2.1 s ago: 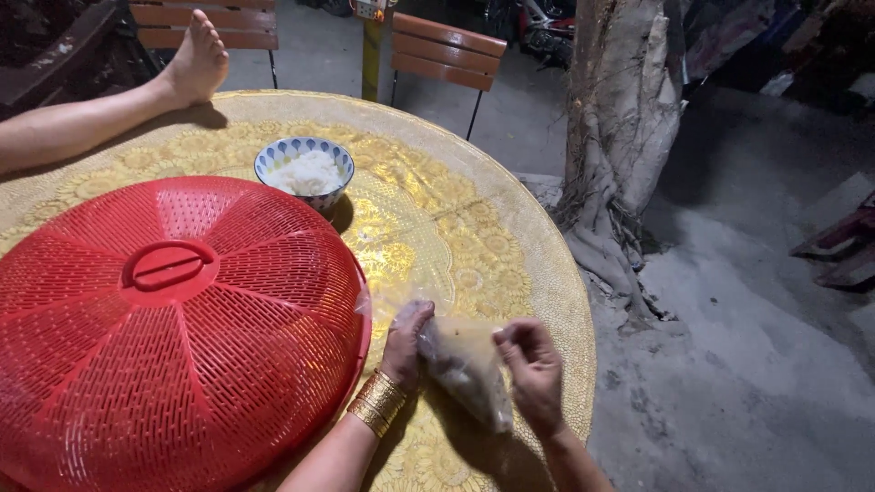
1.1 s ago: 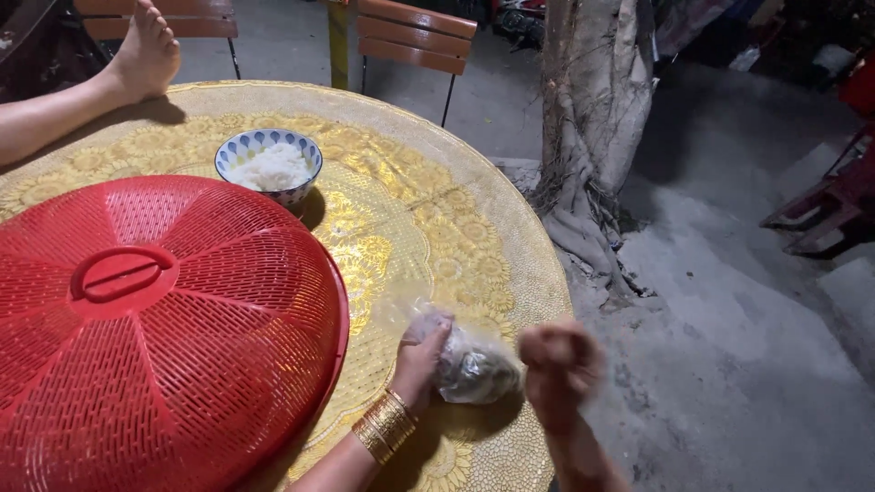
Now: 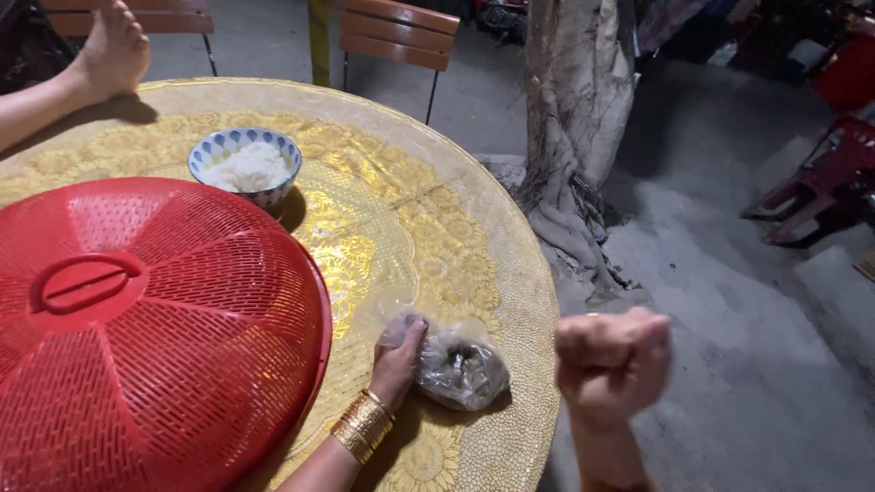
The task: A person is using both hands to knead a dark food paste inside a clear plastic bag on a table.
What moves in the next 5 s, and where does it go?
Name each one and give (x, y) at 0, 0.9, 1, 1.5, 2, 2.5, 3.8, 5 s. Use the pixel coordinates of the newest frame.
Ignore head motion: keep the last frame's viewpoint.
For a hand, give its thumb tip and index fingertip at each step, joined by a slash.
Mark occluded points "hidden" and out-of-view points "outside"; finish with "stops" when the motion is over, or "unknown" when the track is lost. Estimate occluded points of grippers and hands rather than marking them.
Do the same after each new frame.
left hand: (424, 319)/(431, 332) (422, 315)/(430, 335) (421, 315)/(429, 334) (422, 316)/(435, 327) (422, 317)/(429, 335) (427, 317)/(428, 334) (395, 304)/(407, 310) (407, 309)/(409, 318)
right hand: (613, 325)/(589, 361) (503, 291)/(495, 325) (528, 285)/(521, 317) (529, 295)/(520, 331) (490, 294)/(488, 330) (480, 282)/(472, 306) (475, 318)/(469, 338) (464, 322)/(467, 354)

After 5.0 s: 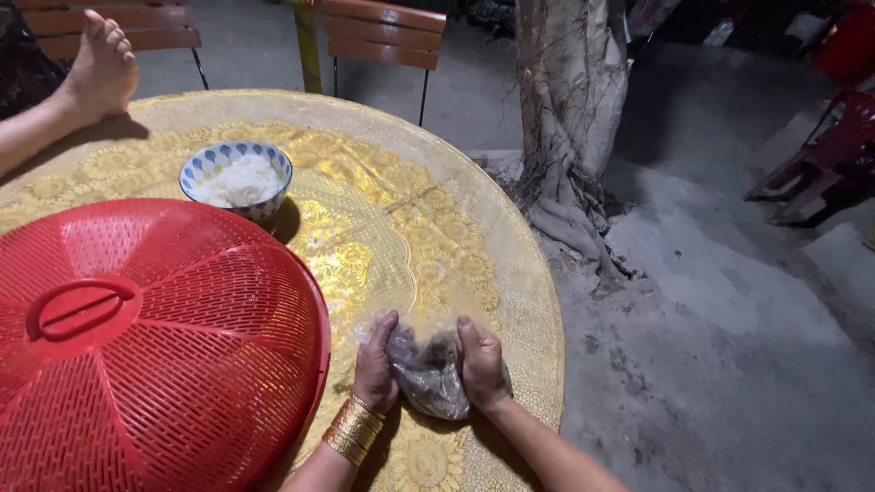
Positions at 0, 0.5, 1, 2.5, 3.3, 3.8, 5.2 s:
left hand: (396, 314)/(399, 322) (417, 322)/(405, 291) (417, 323)/(418, 306) (421, 332)/(417, 310) (397, 313)/(399, 291) (401, 313)/(403, 303) (401, 316)/(406, 309)
right hand: (454, 324)/(459, 356) (428, 342)/(445, 294) (428, 350)/(431, 311) (481, 316)/(487, 301) (497, 311)/(500, 316) (467, 307)/(468, 304) (490, 279)/(499, 272)

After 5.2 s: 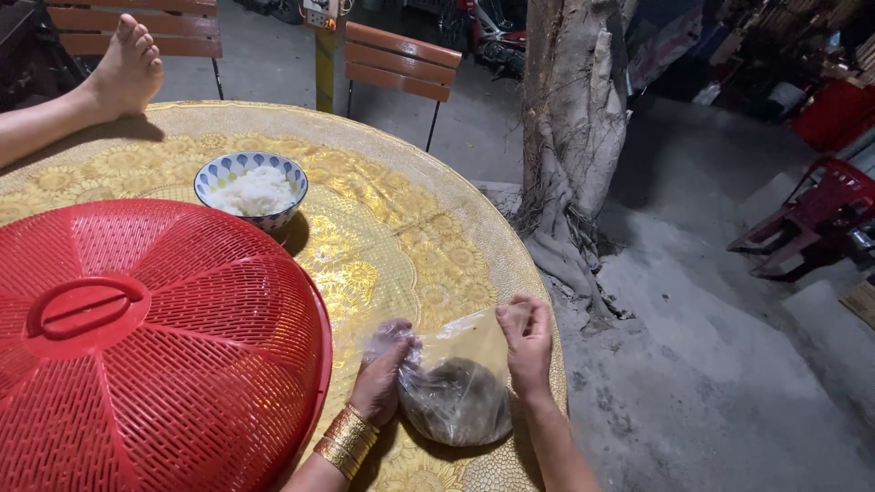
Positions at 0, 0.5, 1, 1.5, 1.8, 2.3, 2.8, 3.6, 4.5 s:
clear plastic bag of dark food paste: (454, 391) (450, 390) (442, 393) (437, 394) (432, 394) (451, 388) (455, 392) (442, 403) (443, 399)
left hand: (411, 340)/(415, 333) (415, 340)/(409, 323) (404, 339)/(415, 336) (404, 332)/(395, 316) (402, 336)/(390, 323) (392, 327)/(384, 332) (386, 328)/(388, 339) stops
right hand: (502, 310)/(511, 303) (461, 345)/(463, 338) (430, 373)/(426, 340) (427, 378)/(423, 341) (425, 380)/(427, 333) (432, 350)/(420, 384) (415, 350)/(406, 390) (479, 310)/(452, 356) (527, 279)/(504, 330)

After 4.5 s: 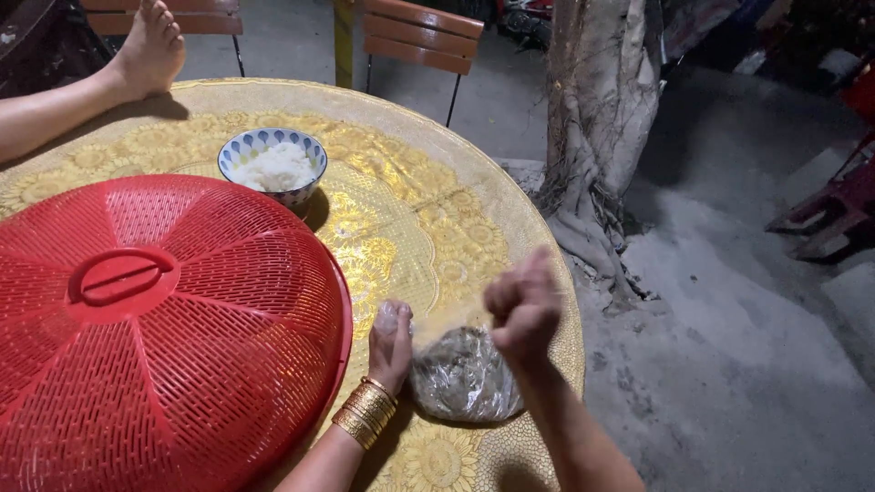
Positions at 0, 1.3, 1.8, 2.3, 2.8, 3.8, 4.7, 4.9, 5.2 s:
right hand: (551, 254)/(525, 304) (499, 280)/(477, 315) (488, 308)/(471, 353) (495, 327)/(476, 360) (478, 338)/(471, 368) (451, 325)/(445, 364) (475, 313)/(472, 353) (492, 302)/(466, 348) (518, 309)/(487, 353)

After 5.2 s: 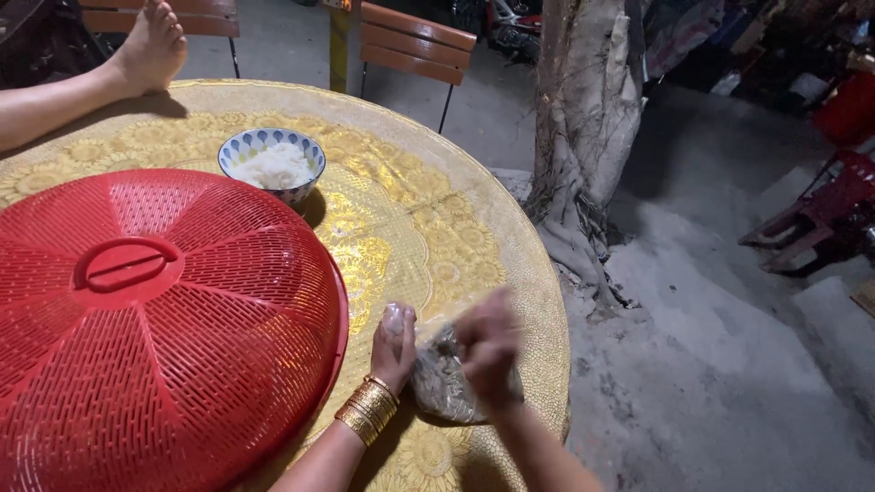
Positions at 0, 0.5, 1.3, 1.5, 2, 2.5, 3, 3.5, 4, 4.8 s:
left hand: (412, 313)/(415, 326) (414, 311)/(418, 328) (421, 316)/(421, 329) (419, 314)/(422, 328) (419, 312)/(421, 328) (420, 318)/(421, 329) (420, 316)/(423, 325) (418, 313)/(423, 324) (412, 308)/(420, 327) (399, 312)/(406, 310)
right hand: (511, 306)/(482, 347) (493, 299)/(470, 342) (542, 255)/(524, 302) (467, 289)/(462, 315) (478, 269)/(453, 314) (476, 278)/(468, 316) (484, 269)/(461, 295) (455, 289)/(461, 319) (475, 271)/(455, 309) (510, 231)/(491, 269)

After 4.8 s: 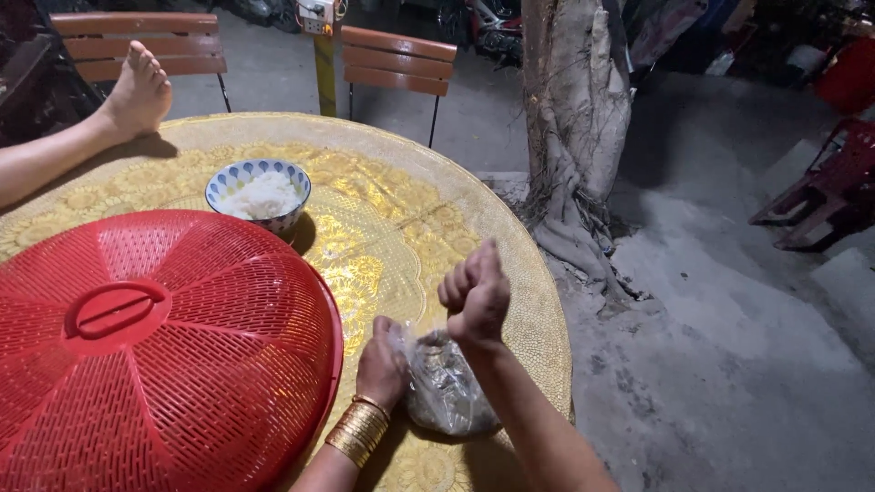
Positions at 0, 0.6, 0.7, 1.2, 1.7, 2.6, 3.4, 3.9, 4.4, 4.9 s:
left hand: (390, 335)/(398, 332) (383, 340)/(395, 334) (387, 332)/(396, 332) (385, 337)/(396, 332) (386, 335)/(398, 336) (384, 352)/(398, 335) (386, 348)/(400, 333) (386, 345)/(399, 339) (387, 350)/(400, 338) (388, 341)/(400, 341)
right hand: (486, 247)/(471, 287) (472, 254)/(454, 295) (436, 284)/(421, 324) (431, 285)/(430, 324) (442, 272)/(437, 301) (528, 299)/(517, 321) (496, 275)/(490, 315) (538, 314)/(527, 351) (567, 327)/(555, 363) (558, 333)/(544, 361)

